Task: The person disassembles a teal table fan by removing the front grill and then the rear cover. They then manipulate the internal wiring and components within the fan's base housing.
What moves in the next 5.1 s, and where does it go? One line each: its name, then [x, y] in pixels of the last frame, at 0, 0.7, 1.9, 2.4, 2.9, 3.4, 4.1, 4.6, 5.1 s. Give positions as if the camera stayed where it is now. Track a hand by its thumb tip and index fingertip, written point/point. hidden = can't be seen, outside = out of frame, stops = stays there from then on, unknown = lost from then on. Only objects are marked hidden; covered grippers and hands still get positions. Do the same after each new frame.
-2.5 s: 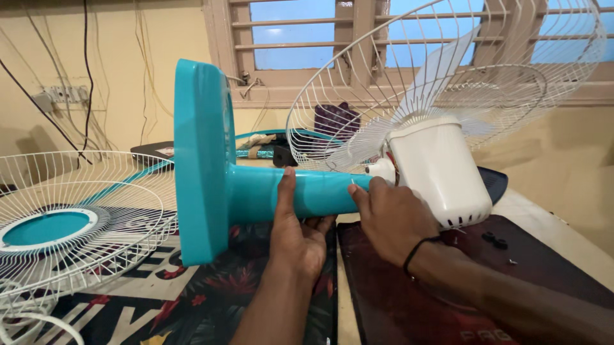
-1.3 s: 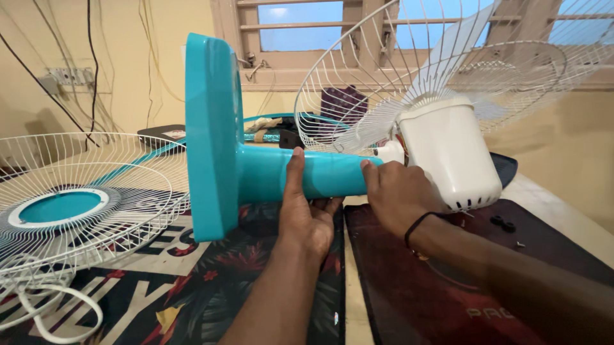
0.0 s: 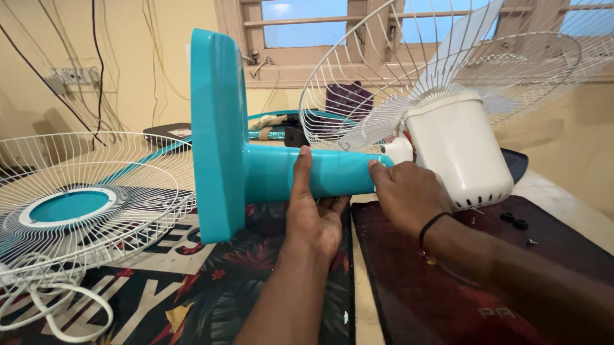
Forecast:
right hand: [374, 162]/[390, 192] [374, 177]/[383, 173] [373, 171]/[385, 179] [376, 180]/[384, 177] [372, 170]/[384, 195] [371, 168]/[390, 197] [381, 183]/[384, 172] [380, 161]/[375, 200] [381, 163]/[387, 208]

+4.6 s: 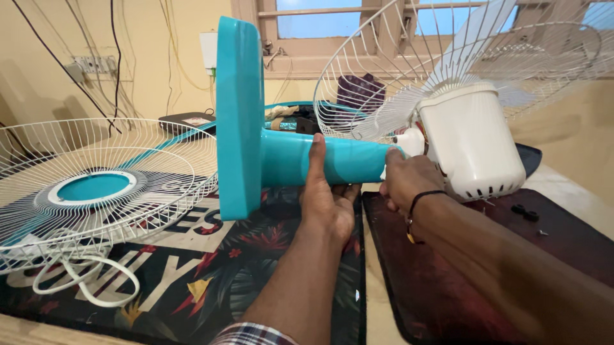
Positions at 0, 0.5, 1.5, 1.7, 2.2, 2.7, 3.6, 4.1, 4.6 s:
white plastic wing knob: [388, 170] [395, 169] [401, 157] stops
left hand: [315, 144]/[325, 150] [314, 146]/[322, 150] [333, 161]/[330, 180] [360, 178]/[369, 189] [376, 156]/[349, 135] [375, 183]/[324, 162] [371, 169]/[338, 147] [412, 111]/[381, 105] [313, 19]/[292, 14]
right hand: [393, 148]/[387, 187] [394, 150]/[398, 195] [446, 158]/[509, 113] [452, 159]/[523, 127] [450, 168]/[516, 155] [447, 170]/[515, 151] [444, 157]/[487, 124] [442, 157]/[483, 125] [419, 179]/[468, 119]

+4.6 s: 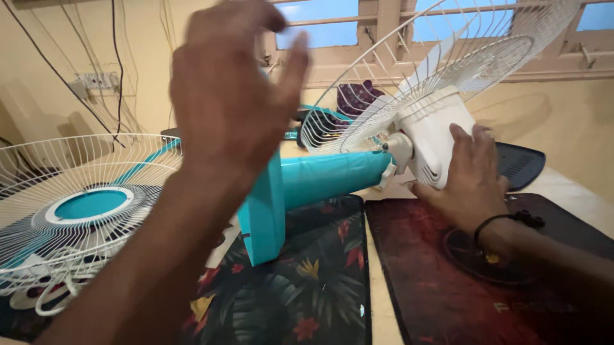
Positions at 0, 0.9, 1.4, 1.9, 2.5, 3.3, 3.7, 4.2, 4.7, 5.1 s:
teal table fan with white motor head: [336, 174] [334, 175] [335, 175] [337, 170] [355, 162] [354, 161] [357, 158] [356, 158] [357, 158] [365, 151]
left hand: [296, 45]/[276, 41] [254, 149]/[263, 155] [257, 151]/[261, 151] [258, 148]/[265, 139] [294, 144]/[276, 137] [236, 131]/[228, 133] [249, 102]/[268, 123] [279, 110]/[287, 127] [273, 112]/[296, 152] [276, 117]/[294, 163]
right hand: [414, 189]/[459, 129] [418, 179]/[491, 111] [425, 177]/[480, 118] [427, 167]/[476, 109] [425, 156]/[468, 102] [430, 144]/[455, 124] [453, 146]/[461, 156] [398, 140]/[399, 163] [376, 136]/[373, 144] [373, 131]/[372, 137]

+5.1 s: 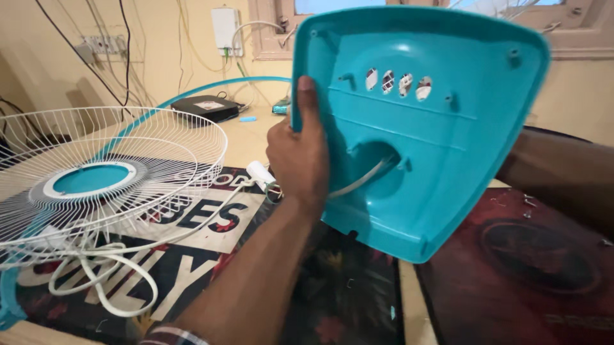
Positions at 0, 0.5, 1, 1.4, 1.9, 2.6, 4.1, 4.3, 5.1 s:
teal table fan with white motor head: [403, 129] [441, 129] [449, 128] [453, 128] [458, 128] [438, 125] [488, 125] [495, 120] [507, 129]
left hand: [306, 82]/[322, 139] [344, 83]/[357, 124] [353, 85]/[356, 120] [362, 87]/[363, 120] [403, 96]/[373, 119] [390, 90]/[358, 119] [433, 94]/[395, 131] [440, 93]/[401, 126] [404, 148]/[373, 105]
right hand: [411, 106]/[407, 113] [436, 107]/[433, 111] [513, 96]/[513, 94] [511, 85]/[511, 81] [537, 41]/[534, 39] [527, 35]/[522, 53] outside/[542, 84] outside/[549, 79] outside/[545, 123]

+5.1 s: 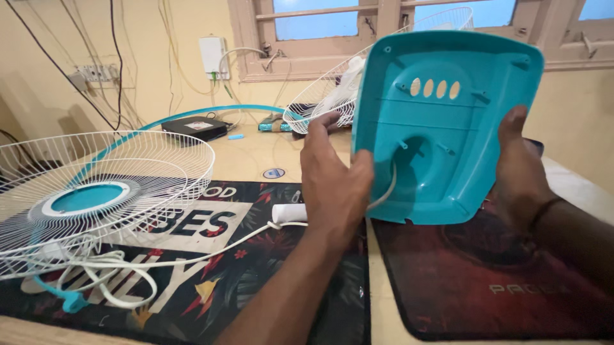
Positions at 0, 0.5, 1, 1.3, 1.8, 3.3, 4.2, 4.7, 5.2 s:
black switch block with wires and white capacitor: [298, 196] [298, 196] [323, 191] [318, 190] [326, 184] [449, 144] [504, 134] [487, 128] [483, 112]
left hand: [359, 147]/[333, 114] [301, 181]/[288, 166] [320, 195]/[304, 185] [314, 189]/[295, 183] [311, 188]/[291, 185] [402, 134]/[376, 111] [462, 129]/[445, 105] [464, 129]/[458, 98] [429, 20]/outside
right hand: [521, 105]/[478, 122] [482, 137]/[522, 120] [463, 156]/[508, 130] [468, 160]/[503, 127] [488, 167]/[537, 108] [401, 171]/[398, 160] [452, 178]/[450, 169] [514, 125]/[508, 110] [516, 109]/[515, 109]

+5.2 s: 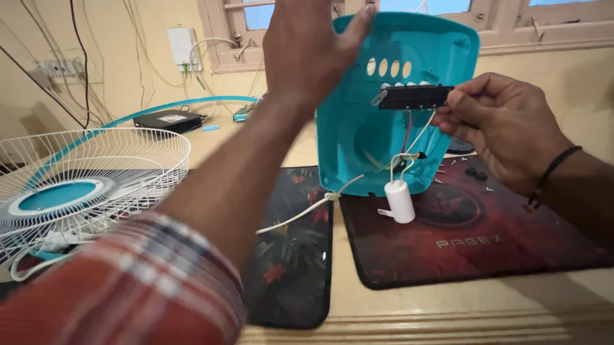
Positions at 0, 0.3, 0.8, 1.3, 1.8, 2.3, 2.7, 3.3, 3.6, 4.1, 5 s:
teal table fan with white motor head: [391, 103] [390, 104] [371, 109] stops
black switch block with wires and white capacitor: [415, 97] [412, 91] [385, 92] [377, 86] [376, 82] [373, 79] [372, 76] [372, 77] [371, 76] [370, 77] [366, 80]
left hand: [375, 14]/outside [366, 41]/[369, 12] [321, 41]/[327, 30] [333, 42]/[339, 28] [354, 93]/[341, 34] [354, 90]/[334, 36] [353, 82]/[324, 34] [351, 79]/[320, 32] [351, 81]/[320, 32] [349, 80]/[317, 34] [353, 83]/[317, 30]
right hand: [458, 95]/[458, 95] [451, 91]/[453, 91] [421, 88]/[425, 88] [411, 83]/[413, 83] [405, 79]/[405, 82] [410, 81]/[410, 78] [412, 76]/[424, 49] [417, 77]/[465, 36] [413, 74]/[445, 47] [412, 69]/[412, 53] [387, 75]/[417, 41]

